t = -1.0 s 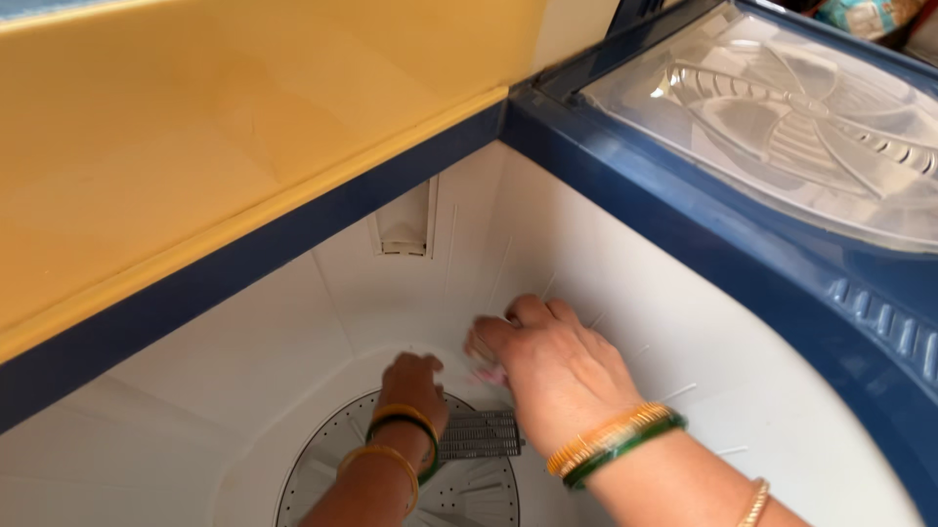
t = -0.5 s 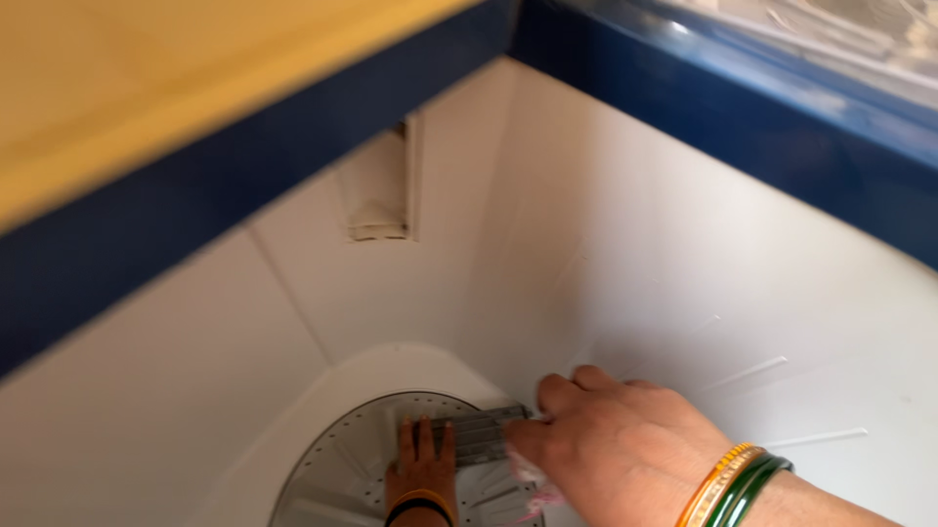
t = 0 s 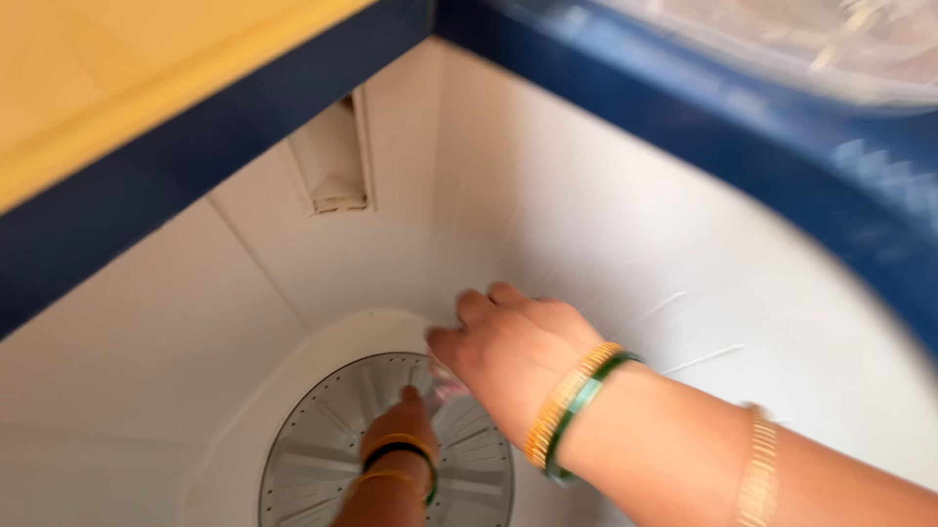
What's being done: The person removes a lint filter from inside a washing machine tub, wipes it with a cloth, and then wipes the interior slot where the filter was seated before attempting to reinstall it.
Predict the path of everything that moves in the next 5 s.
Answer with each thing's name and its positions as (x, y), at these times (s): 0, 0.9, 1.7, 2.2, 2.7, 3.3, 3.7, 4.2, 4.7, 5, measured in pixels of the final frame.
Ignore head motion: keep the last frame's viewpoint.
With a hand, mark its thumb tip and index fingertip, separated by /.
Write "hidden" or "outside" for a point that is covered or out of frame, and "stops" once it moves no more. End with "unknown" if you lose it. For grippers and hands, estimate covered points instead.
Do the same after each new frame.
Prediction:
gray plastic lint filter: (394, 395) hidden hidden (130, 98) (211, 98) (169, 69) (223, 145) (171, 126) (196, 111) (205, 113)
pink and white cloth: (447, 381) outside (273, 440) (242, 362) (289, 366) (244, 364) (221, 414) (202, 397) (210, 392) (215, 382)
left hand: (416, 429)/(403, 401) (272, 341)/(309, 372) (222, 439)/(120, 224) (203, 381)/(158, 266) (220, 368)/(205, 258) (187, 376)/(104, 269) (161, 354)/(179, 254) (137, 355)/(156, 239) (157, 360)/(156, 240) (165, 371)/(161, 251)
right hand: (477, 393)/(454, 367) (316, 498)/(227, 257) (235, 360)/(222, 281) (324, 226)/(308, 174) (327, 180)/(331, 140) (256, 137)/(355, 106) (267, 140)/(304, 142) (242, 148)/(309, 126) (225, 111)/(271, 87) (232, 96)/(237, 102)

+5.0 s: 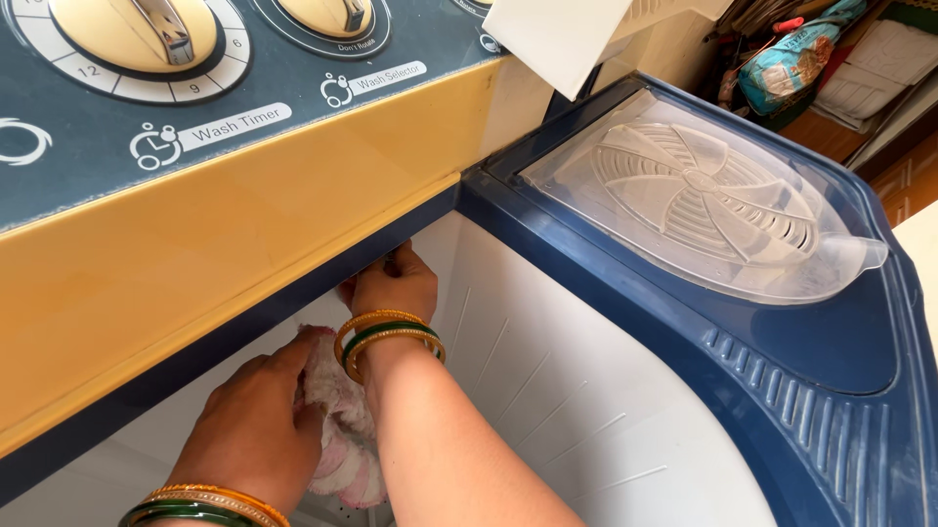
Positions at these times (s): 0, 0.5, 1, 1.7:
left hand: (314, 410)/(312, 329) (313, 401)/(308, 322) (315, 395)/(311, 313) (345, 349)/(343, 305)
right hand: (373, 237)/(368, 235) (383, 248)/(382, 236) (429, 271)/(447, 271) (320, 311)/(326, 314)

